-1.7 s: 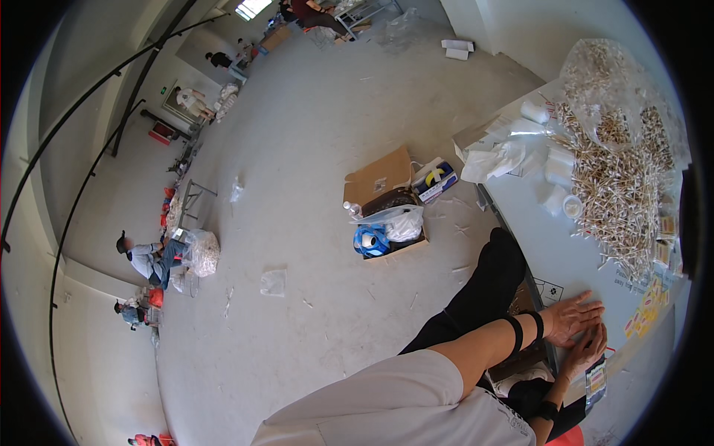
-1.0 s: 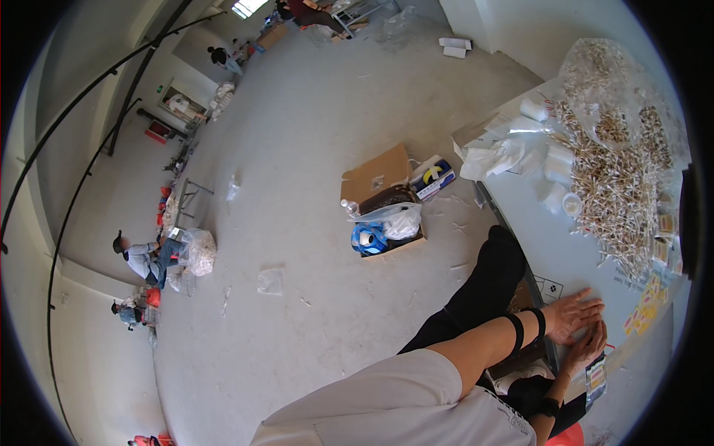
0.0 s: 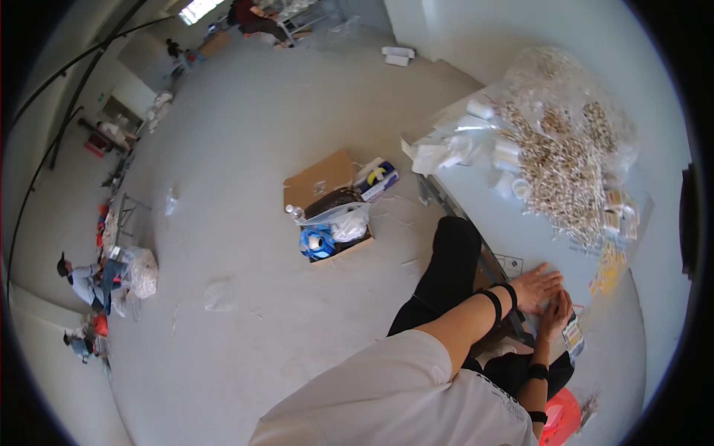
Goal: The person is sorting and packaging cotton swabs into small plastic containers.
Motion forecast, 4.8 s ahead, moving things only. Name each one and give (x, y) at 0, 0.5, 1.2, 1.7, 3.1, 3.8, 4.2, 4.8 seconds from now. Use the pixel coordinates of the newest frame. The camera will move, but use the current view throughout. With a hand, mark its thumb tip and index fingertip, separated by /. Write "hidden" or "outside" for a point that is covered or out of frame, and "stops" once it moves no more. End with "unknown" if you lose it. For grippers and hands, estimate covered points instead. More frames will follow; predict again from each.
left hand: (542, 317)/(559, 286) (537, 305)/(555, 276) (533, 300)/(551, 278) (541, 292)/(555, 268) (544, 308)/(557, 278) (546, 307)/(558, 275) (547, 312)/(558, 280) (540, 303)/(555, 272)
right hand: (553, 302)/(561, 291) (531, 327)/(549, 312) (532, 305)/(555, 296) (555, 304)/(571, 297) (560, 295)/(563, 298) (557, 298)/(564, 293) (551, 310)/(565, 296) (547, 306)/(562, 293)

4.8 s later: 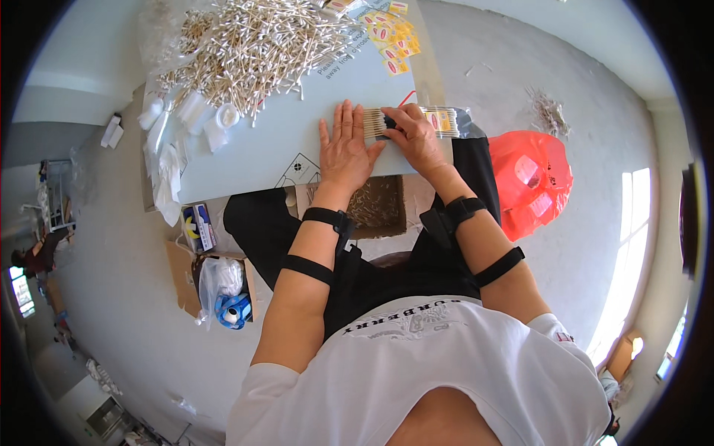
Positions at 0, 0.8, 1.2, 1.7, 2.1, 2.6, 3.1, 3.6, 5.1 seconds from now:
right hand: (389, 135)/(386, 110) (390, 140)/(388, 130) (388, 139)/(388, 127) (387, 139)/(387, 127) (387, 138)/(384, 121) (388, 139)/(387, 124) (389, 140)/(390, 133) (389, 140)/(388, 128) (387, 131)/(384, 121)

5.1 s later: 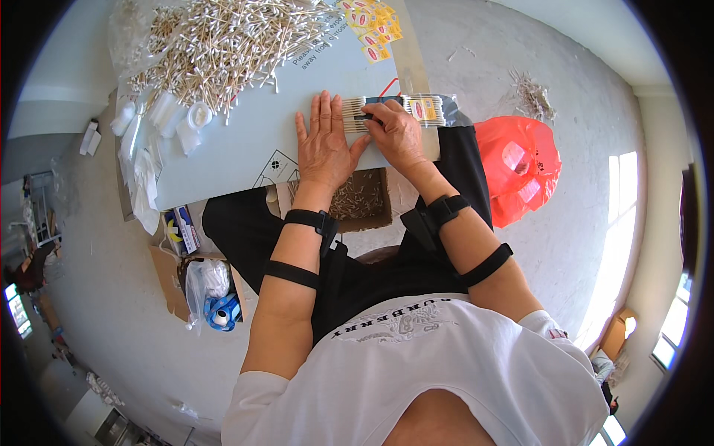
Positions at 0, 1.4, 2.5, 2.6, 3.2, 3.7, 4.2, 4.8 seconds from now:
row of cotton swabs: (354, 115) (354, 116) (390, 111) (396, 111) (393, 111) (407, 111) hidden hidden
clear swab packet with yellow label: (428, 110) (428, 110) (424, 109) (425, 110) (421, 110) (423, 112) (422, 110) (425, 96)
left hand: (366, 136)/(335, 97) (364, 134)/(335, 98) (397, 130)/(370, 92) (405, 129)/(379, 91) (382, 93)/(363, 70) (397, 94)/(383, 75) (397, 106)/(382, 84) (360, 134)/(353, 123)
right hand: (369, 122)/(366, 112) (366, 128)/(364, 103) (408, 124)/(417, 91) (408, 124)/(417, 91) (444, 93)/(435, 94) (436, 97)/(428, 101) (437, 98)/(427, 97) (447, 87)/(432, 87)

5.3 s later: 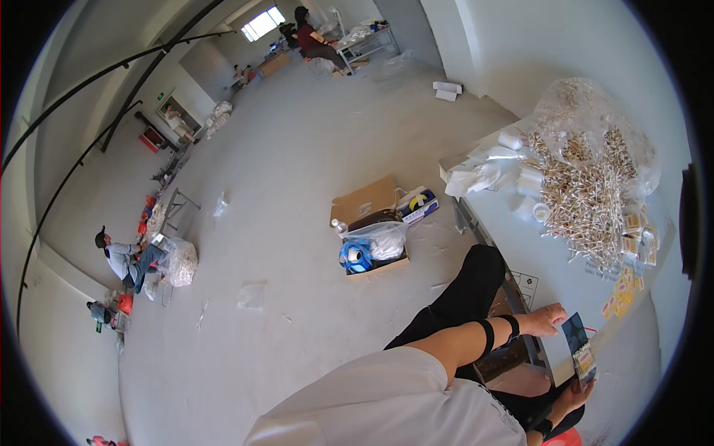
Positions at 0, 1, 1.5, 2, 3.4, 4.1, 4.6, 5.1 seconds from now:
right hand: (594, 377)/(592, 367) (593, 383)/(594, 377) (594, 384)/(591, 379) stops

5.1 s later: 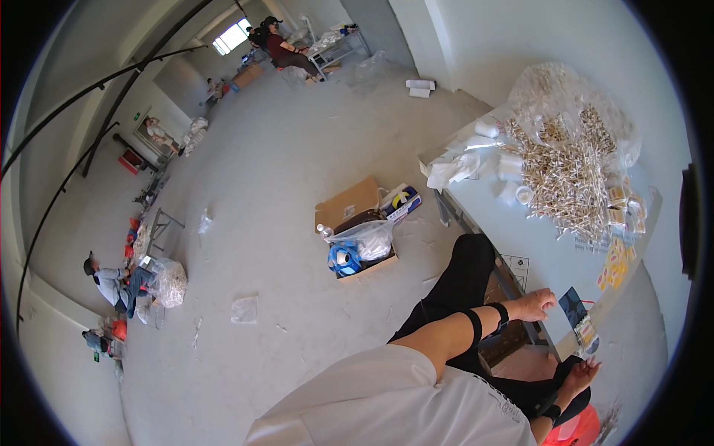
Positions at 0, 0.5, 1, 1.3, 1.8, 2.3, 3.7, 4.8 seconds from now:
left hand: (544, 319)/(550, 309) (537, 314)/(547, 303) (538, 308)/(546, 301) (540, 300)/(544, 297) (541, 298)/(545, 297) (544, 294)/(546, 294) (557, 241)/(554, 227) (519, 293)/(521, 290)
right hand: (601, 364)/(595, 361) (595, 365)/(590, 361) (598, 370)/(594, 364) (598, 360)/(602, 359) (575, 348)/(593, 328) (576, 335)/(591, 319) (540, 311)/(545, 315) (550, 308)/(552, 309)

